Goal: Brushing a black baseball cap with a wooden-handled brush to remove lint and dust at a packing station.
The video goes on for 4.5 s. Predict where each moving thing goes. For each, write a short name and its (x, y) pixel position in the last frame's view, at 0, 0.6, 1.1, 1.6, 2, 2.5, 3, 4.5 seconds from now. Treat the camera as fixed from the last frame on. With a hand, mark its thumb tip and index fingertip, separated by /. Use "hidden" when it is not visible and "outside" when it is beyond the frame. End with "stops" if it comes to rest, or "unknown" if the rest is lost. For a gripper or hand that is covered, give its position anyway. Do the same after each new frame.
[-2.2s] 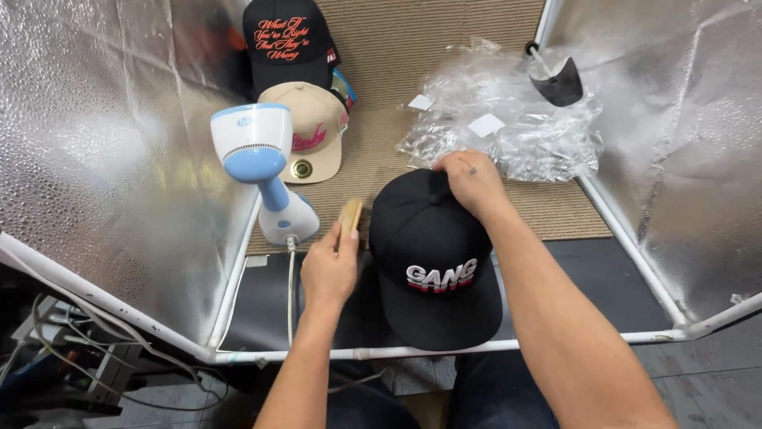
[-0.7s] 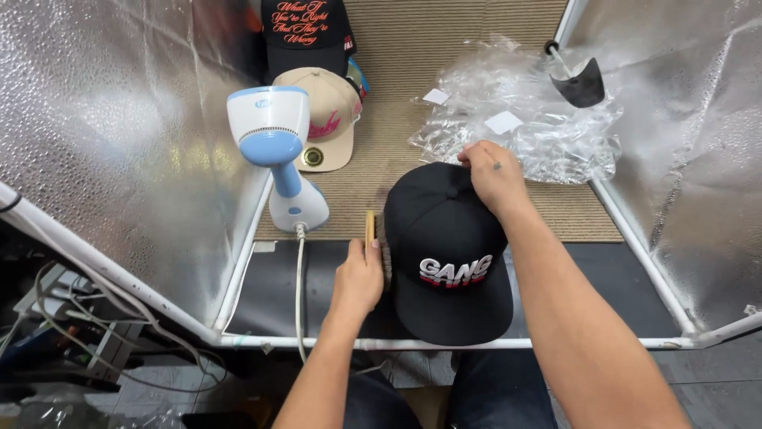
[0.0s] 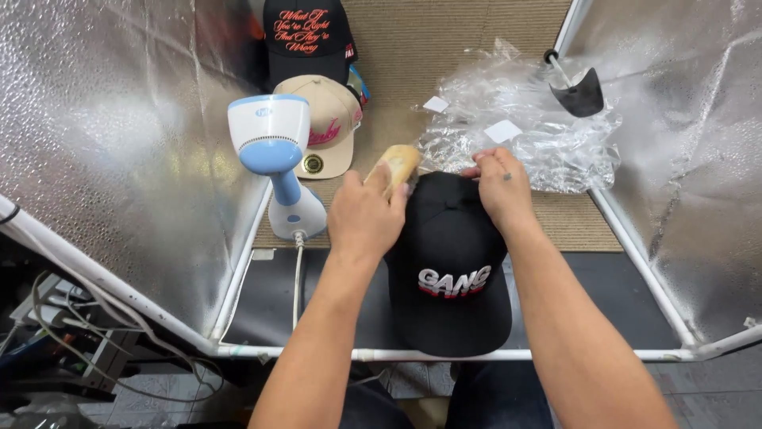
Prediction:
wooden-handled brush: (394, 170) (381, 168) (373, 210) (372, 231) (428, 216) (384, 212) (391, 226) (364, 234)
left hand: (413, 190)/(395, 170) (384, 188)/(371, 181) (368, 207)/(363, 215) (372, 237)/(360, 235) (429, 246)/(408, 221) (394, 238)/(374, 220) (401, 259)/(370, 226) (368, 239)/(352, 234)
right hand: (481, 161)/(471, 164) (487, 153)/(479, 152) (491, 148)/(482, 152) (462, 157)/(456, 169) (450, 164)/(448, 173) (458, 170)/(451, 178) (452, 167)/(449, 175) (456, 173)/(452, 181)

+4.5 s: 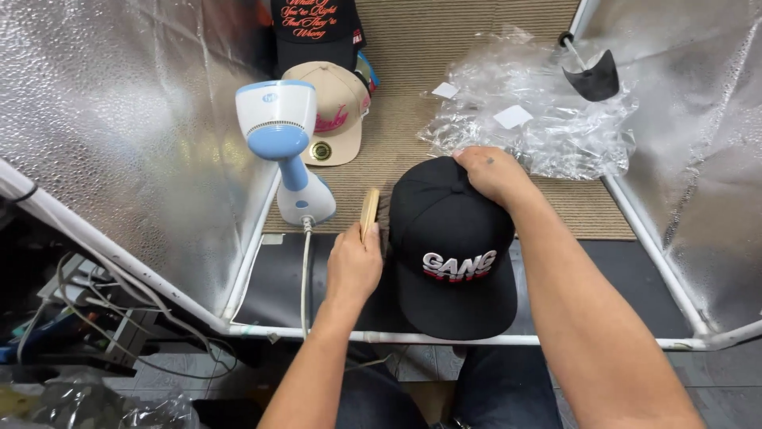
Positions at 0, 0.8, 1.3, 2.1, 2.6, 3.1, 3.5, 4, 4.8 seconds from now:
wooden-handled brush: (373, 218) (393, 224) (379, 203) (412, 194) (397, 203) (403, 160) (400, 159) (382, 205) (403, 165)
left hand: (376, 223)/(360, 218) (398, 247)/(377, 225) (393, 227)/(370, 209) (416, 227)/(400, 202) (400, 227)/(384, 204) (406, 189)/(387, 176) (402, 168)/(392, 168) (380, 215)/(379, 218) (415, 181)/(396, 167)
right hand: (464, 157)/(460, 166) (468, 153)/(462, 162) (467, 157)/(463, 164) (458, 154)/(459, 161) (466, 148)/(458, 162) (468, 149)/(460, 157) (472, 139)/(468, 149) stops

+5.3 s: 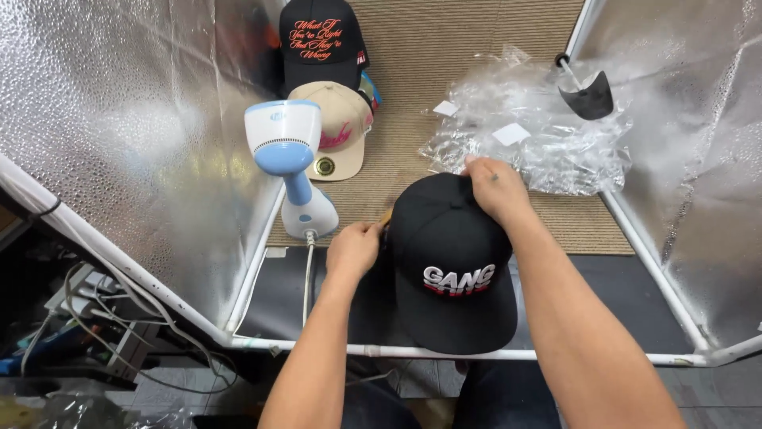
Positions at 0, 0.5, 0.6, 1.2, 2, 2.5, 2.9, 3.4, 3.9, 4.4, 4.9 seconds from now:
wooden-handled brush: (383, 224) (382, 218) (374, 241) (382, 215) (416, 182) (434, 165) (443, 177) (446, 175) (458, 176) (440, 165) (467, 177)
left hand: (376, 219)/(371, 225) (383, 229)/(374, 226) (371, 250)/(364, 250) (385, 241)/(370, 223) (494, 246)/(483, 225) (491, 249)/(481, 228) stops
right hand: (470, 166)/(461, 173) (471, 166)/(464, 176) (471, 168)/(462, 178) (462, 164)/(467, 165) (470, 188)/(471, 192) (442, 171)/(443, 167) (453, 175)/(451, 176) (454, 177)/(448, 169) (460, 175)/(459, 177) (442, 165)/(450, 168) (468, 189)/(473, 196)

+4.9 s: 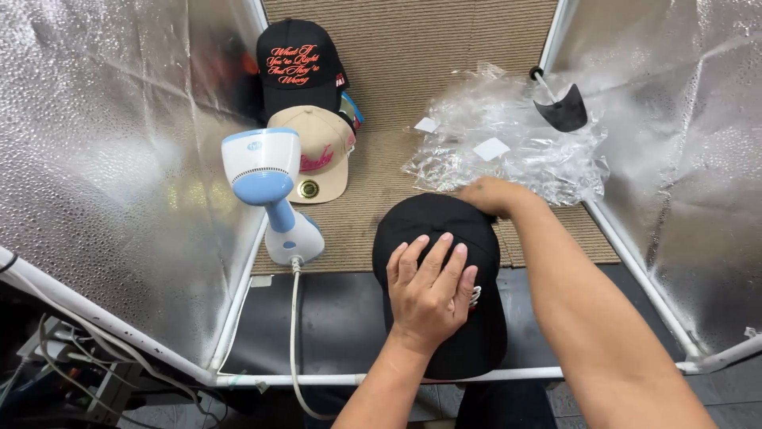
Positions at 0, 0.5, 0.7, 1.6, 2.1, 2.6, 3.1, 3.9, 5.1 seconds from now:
wooden-handled brush: (448, 193) (478, 206) (458, 211) (503, 237) (505, 226) (479, 178) (441, 199) (427, 208) (501, 229)
left hand: (474, 270)/(465, 250) (407, 216)/(401, 204) (405, 209)/(400, 198) (407, 206)/(401, 200) (407, 206)/(402, 200) (402, 207)/(399, 199) stops
right hand: (451, 204)/(456, 209) (485, 195)/(476, 187) (471, 211)/(455, 189) (521, 241)/(520, 213) (512, 235)/(512, 222) (484, 194)/(484, 191) (460, 198)/(455, 192) (454, 208)/(447, 192) (479, 214)/(472, 223)

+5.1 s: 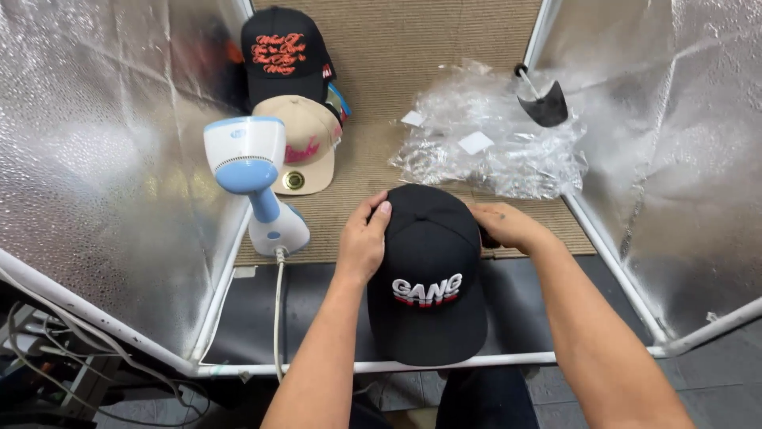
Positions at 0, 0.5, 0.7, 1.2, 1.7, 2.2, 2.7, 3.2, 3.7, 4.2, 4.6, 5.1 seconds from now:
wooden-handled brush: (483, 229) (480, 231) (483, 220) (488, 251) (497, 236) (499, 241) (474, 195) (474, 205) (447, 199) (481, 235) (447, 215) (475, 221)
left hand: (386, 206)/(386, 196) (386, 208)/(387, 197) (387, 207)/(388, 196) (387, 208)/(387, 198) (387, 208)/(386, 197) (388, 206)/(387, 197) (379, 209)/(380, 198) (371, 211)/(366, 206) (379, 213)/(377, 200) stops
right hand: (462, 214)/(456, 223) (482, 211)/(472, 202) (501, 225)/(496, 203) (493, 253)/(487, 241) (507, 241)/(507, 221) (514, 245)/(503, 235) (479, 211)/(478, 194) (492, 203)/(485, 194) (463, 204)/(458, 191) (463, 208)/(458, 212) (467, 222)/(461, 203) (486, 232)/(484, 214)

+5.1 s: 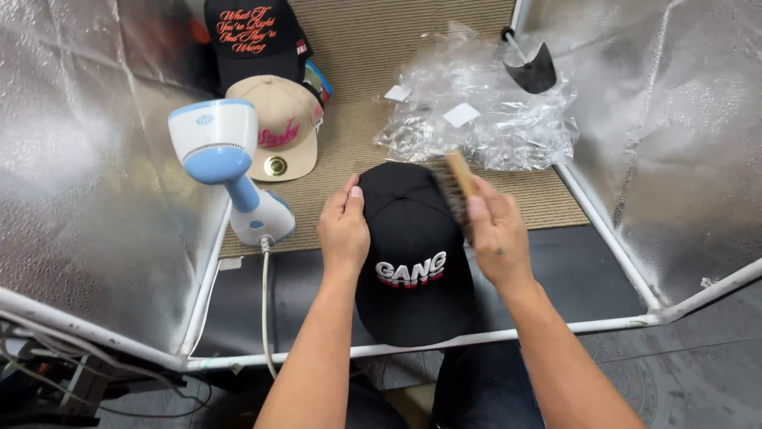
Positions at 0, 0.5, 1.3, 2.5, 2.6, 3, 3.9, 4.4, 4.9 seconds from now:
wooden-handled brush: (457, 192) (471, 213) (474, 196) (453, 183) (465, 181) (446, 171) (462, 176) (401, 191) (447, 171)
right hand: (469, 203)/(466, 183) (481, 225)/(478, 207) (480, 207)/(485, 189) (461, 190)/(462, 186) (472, 185)/(473, 179) (454, 175)/(451, 172) (470, 176)/(468, 165) (424, 199)/(415, 178) (461, 182)/(460, 171)

